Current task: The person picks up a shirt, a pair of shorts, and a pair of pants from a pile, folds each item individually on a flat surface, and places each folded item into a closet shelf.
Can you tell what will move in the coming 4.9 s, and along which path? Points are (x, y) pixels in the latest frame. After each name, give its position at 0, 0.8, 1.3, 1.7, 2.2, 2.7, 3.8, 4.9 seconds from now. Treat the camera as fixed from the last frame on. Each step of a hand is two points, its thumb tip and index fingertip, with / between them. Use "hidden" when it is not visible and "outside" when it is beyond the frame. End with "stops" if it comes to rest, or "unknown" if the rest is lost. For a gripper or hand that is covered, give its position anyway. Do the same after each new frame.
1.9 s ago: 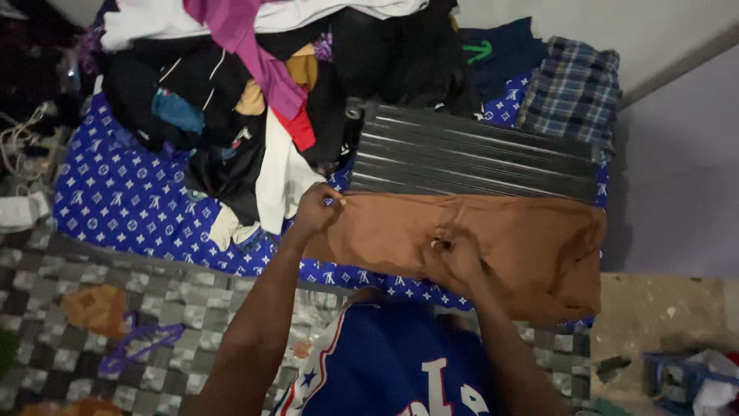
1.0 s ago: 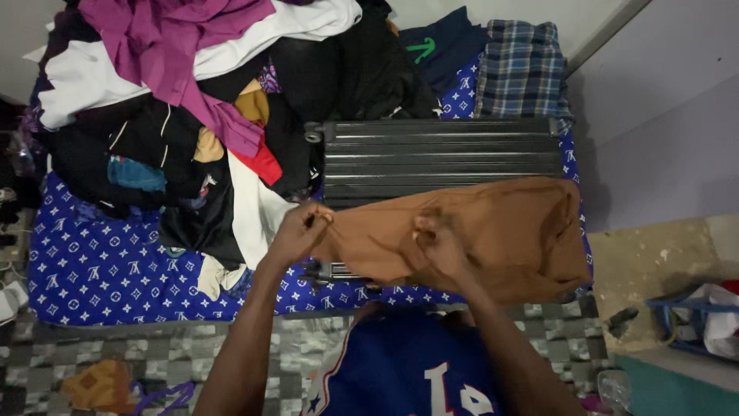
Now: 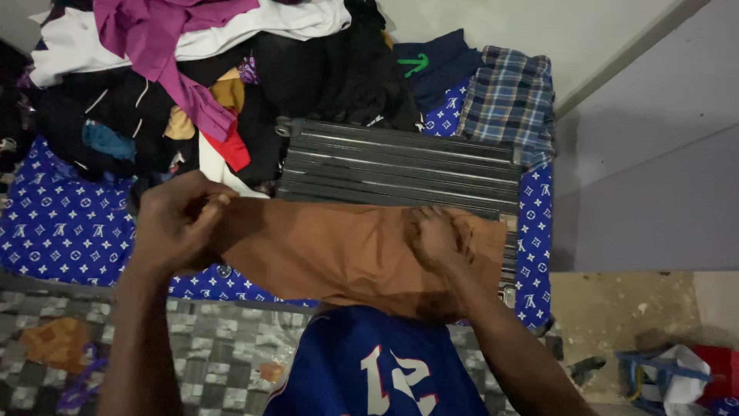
brown pants: (352, 252) (349, 250) (348, 265) (387, 242) (433, 159) (412, 182) (403, 184) (395, 179)
left hand: (219, 201)/(225, 196) (200, 191)/(204, 191) (222, 240)/(210, 215) (192, 223)/(206, 202) (205, 201)/(213, 167) (287, 246)/(288, 244) (262, 231)/(265, 233) (251, 235)/(260, 231)
right hand: (416, 229)/(407, 215) (459, 254)/(451, 241) (453, 263)/(436, 240) (533, 250)/(521, 225) (615, 191)/(618, 186) (456, 262)/(459, 257) (332, 231)/(333, 230) (318, 222)/(318, 221)

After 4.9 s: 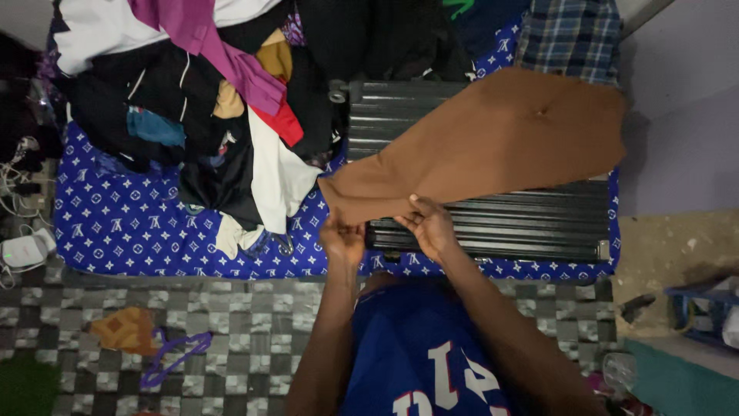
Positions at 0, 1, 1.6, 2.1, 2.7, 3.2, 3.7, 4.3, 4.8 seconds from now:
brown pants: (491, 148) (480, 164) (469, 157) (508, 144) (516, 158) (515, 153) (523, 144) (463, 172) (462, 186)
left hand: (331, 217)/(338, 212) (286, 251)/(288, 242) (301, 253)/(301, 251) (438, 229)/(433, 209) (434, 221)/(408, 175) (415, 210)/(414, 190) (393, 193)/(395, 195) (290, 231)/(278, 225) (244, 277)/(243, 280)
right hand: (415, 199)/(411, 198) (420, 236)/(414, 238) (420, 219)/(415, 221) (435, 199)/(431, 201) (460, 201)/(455, 186) (431, 211)/(429, 199) (433, 240)/(420, 205) (581, 166)/(578, 175) (651, 142)/(646, 149)

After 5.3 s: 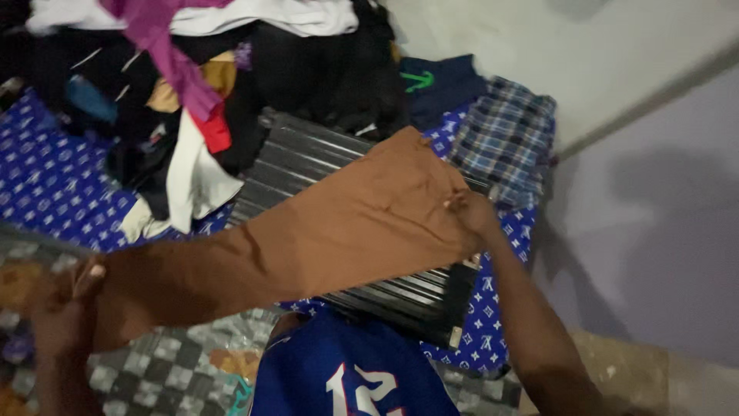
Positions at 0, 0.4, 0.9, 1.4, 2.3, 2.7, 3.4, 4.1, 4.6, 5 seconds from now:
brown pants: (312, 240) (336, 232) (330, 232) (309, 232) (343, 218) (359, 224) (360, 238) (369, 230) (375, 222) (366, 226)
left hand: (100, 269)/(91, 264) (109, 282)/(101, 283) (159, 279)/(152, 274) (94, 271)/(96, 272) (194, 245)/(197, 241) (292, 233)/(276, 213) (399, 224)/(407, 212) (423, 255)/(438, 248) (446, 237)/(451, 229) (455, 229)/(458, 229)
right hand: (458, 202)/(458, 195) (519, 184)/(517, 186) (414, 154)/(412, 142) (433, 156)/(434, 152) (413, 162)/(411, 143) (421, 187)/(424, 171) (466, 262)/(478, 242) (473, 236)/(481, 233) (483, 252)/(489, 241) (477, 244)/(476, 239)

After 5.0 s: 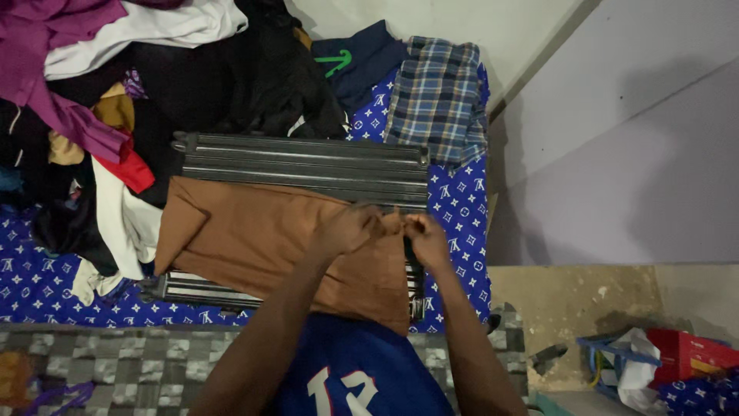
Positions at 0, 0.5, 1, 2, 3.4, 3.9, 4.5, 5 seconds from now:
brown pants: (289, 243) (289, 238) (299, 247) (314, 239) (233, 233) (235, 228) (213, 234) (290, 239)
left hand: (374, 219)/(379, 217) (395, 213)/(395, 198) (315, 201)/(310, 185) (270, 205)/(262, 186) (49, 206)/(49, 217) (41, 201)/(50, 206) (7, 198)/(20, 180) (345, 277)/(348, 261)
right hand: (406, 223)/(406, 218) (414, 208)/(407, 208) (417, 207)/(411, 199) (437, 186)/(435, 188) (242, 259)/(247, 245) (235, 282)/(237, 270) (261, 275)/(261, 265) (370, 234)/(360, 235)

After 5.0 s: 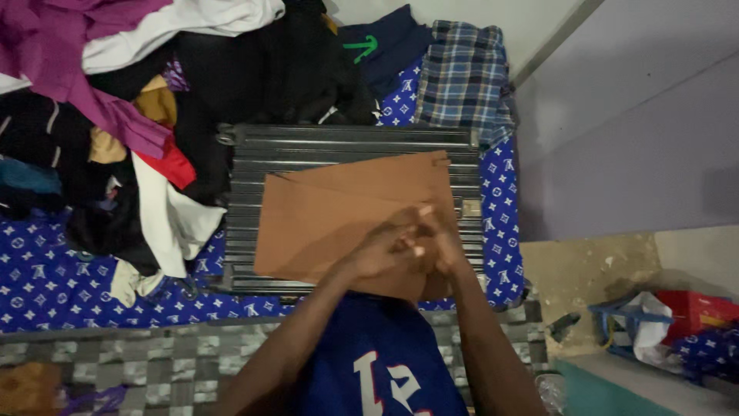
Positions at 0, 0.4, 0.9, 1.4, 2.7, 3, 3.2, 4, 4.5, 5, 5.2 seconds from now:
brown pants: (352, 220) (366, 226) (365, 218) (354, 225) (374, 213) (377, 225) (383, 224) (385, 226) (386, 258) (400, 277) (448, 303)
left hand: (415, 250)/(413, 236) (319, 242)/(315, 228) (290, 233)/(270, 218) (266, 230)/(265, 223) (381, 250)/(385, 240) (356, 244)/(331, 228) (358, 230)/(335, 221) (358, 233)/(364, 233) (334, 245)/(334, 239) (353, 259)/(358, 258) (392, 281)/(399, 275)
right hand: (429, 210)/(414, 212) (429, 205)/(428, 199) (436, 203)/(455, 185) (379, 230)/(388, 203) (425, 238)/(429, 228) (420, 238)/(435, 217) (407, 241)/(411, 212) (397, 275)/(369, 284) (400, 310)/(406, 297) (432, 311)/(431, 305) (501, 338)/(490, 317)

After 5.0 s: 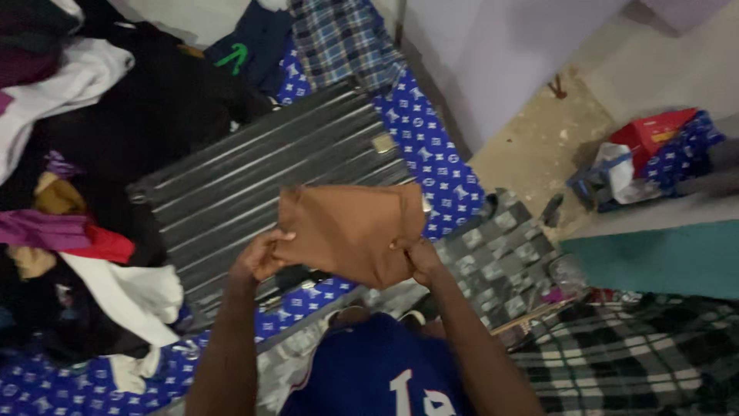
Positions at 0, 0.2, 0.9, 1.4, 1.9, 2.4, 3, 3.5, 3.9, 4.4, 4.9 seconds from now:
brown pants: (350, 229) (398, 227) (620, 183) (735, 52) outside outside outside outside outside outside outside
left hand: (293, 233)/(304, 231) (337, 234)/(346, 227) (557, 153)/(559, 159) outside outside outside outside outside outside outside outside
right hand: (395, 244)/(393, 240) (458, 232)/(444, 220) (693, 200)/(677, 181) outside outside outside outside outside outside outside outside

